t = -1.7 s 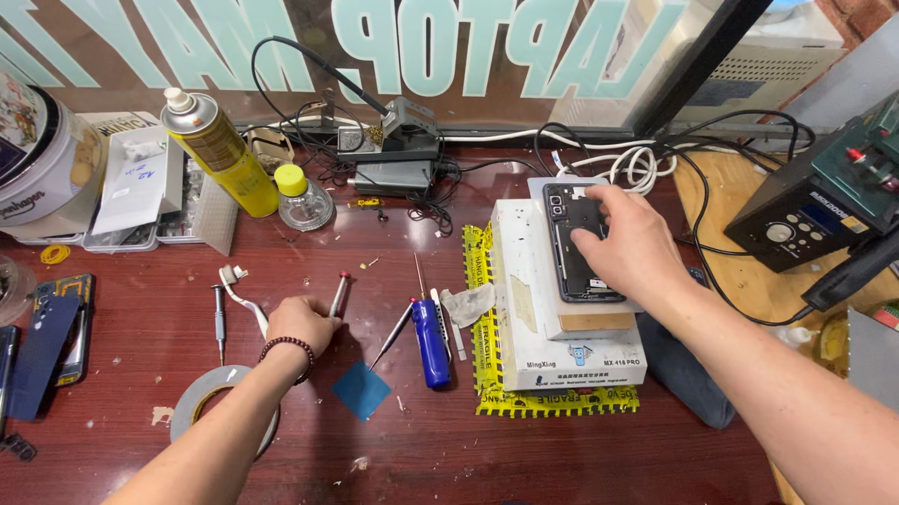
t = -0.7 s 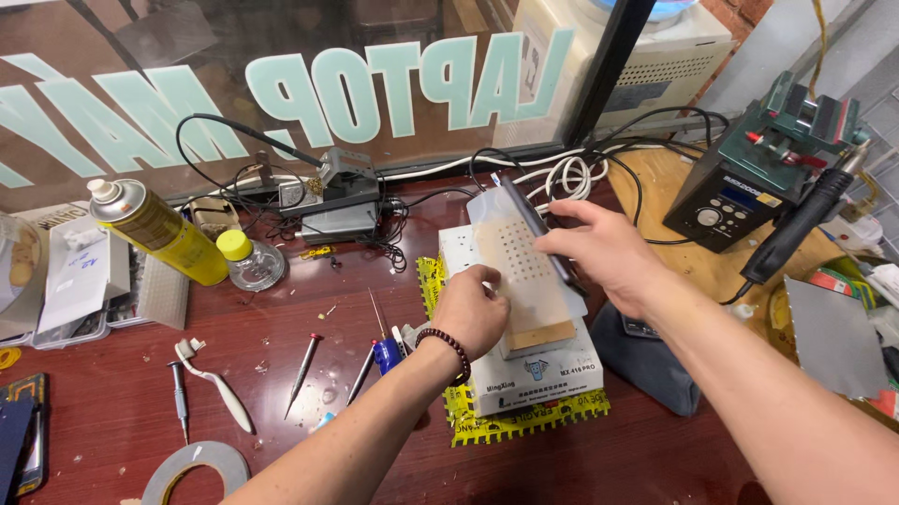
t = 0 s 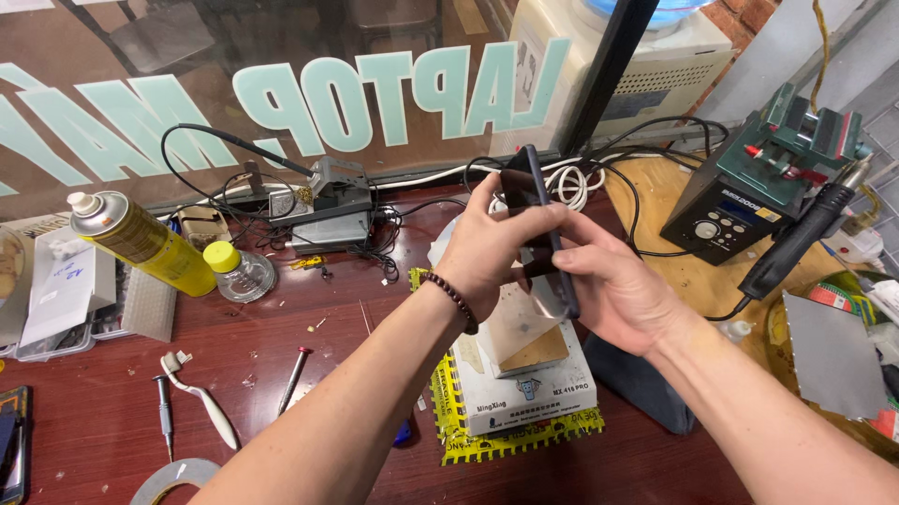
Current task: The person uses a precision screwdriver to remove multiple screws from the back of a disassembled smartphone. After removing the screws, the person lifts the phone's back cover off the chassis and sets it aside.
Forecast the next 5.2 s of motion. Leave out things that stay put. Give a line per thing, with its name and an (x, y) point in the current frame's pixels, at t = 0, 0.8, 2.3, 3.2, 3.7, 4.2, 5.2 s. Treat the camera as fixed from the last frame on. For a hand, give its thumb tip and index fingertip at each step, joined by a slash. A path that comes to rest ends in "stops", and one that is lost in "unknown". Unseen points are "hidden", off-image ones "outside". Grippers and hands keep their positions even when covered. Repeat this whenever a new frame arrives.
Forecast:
black smartphone with open back: (541, 233) (576, 211) (516, 279) (518, 286) (520, 285) (518, 288) (545, 272)
left hand: (555, 214)/(532, 189) (578, 316)/(540, 257) (485, 281)/(494, 266) (491, 284)/(483, 279) (497, 283)/(489, 280) (493, 287)/(477, 277) (400, 321)/(396, 322)
right hand: (557, 254)/(531, 219) (619, 205)/(555, 199) (540, 265)/(535, 260) (537, 273)/(537, 267) (541, 271)/(542, 265) (541, 274)/(545, 265) (527, 280)/(568, 215)

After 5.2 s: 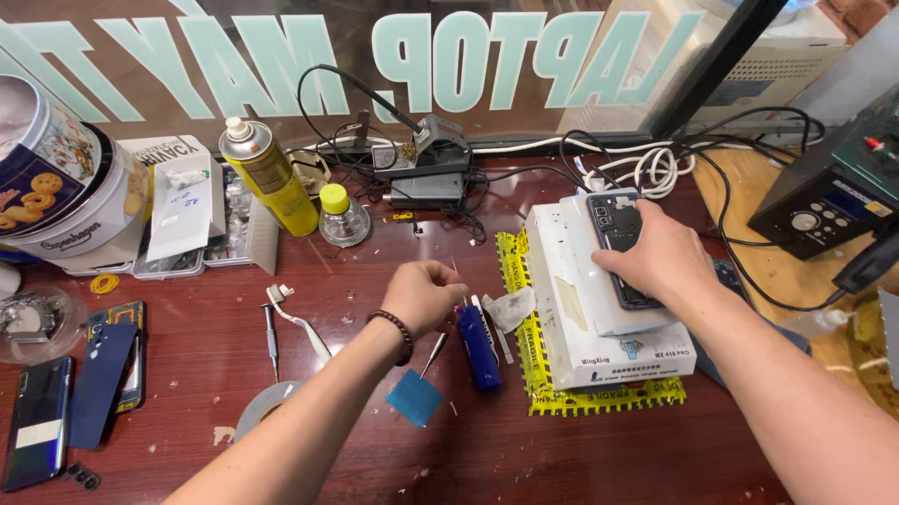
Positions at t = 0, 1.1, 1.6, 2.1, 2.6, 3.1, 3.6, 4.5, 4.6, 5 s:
black smartphone with open back: (628, 250) (628, 235) (638, 235) hidden hidden hidden hidden hidden hidden hidden
left hand: (465, 288)/(460, 289) (452, 336)/(450, 336) (358, 330)/(362, 335) (39, 424)/(57, 426) outside outside outside outside outside outside
right hand: (597, 260)/(643, 201) (593, 241)/(626, 179) (392, 278)/(387, 265) (28, 424)/(27, 430) outside outside outside outside outside (67, 336)/(82, 316)

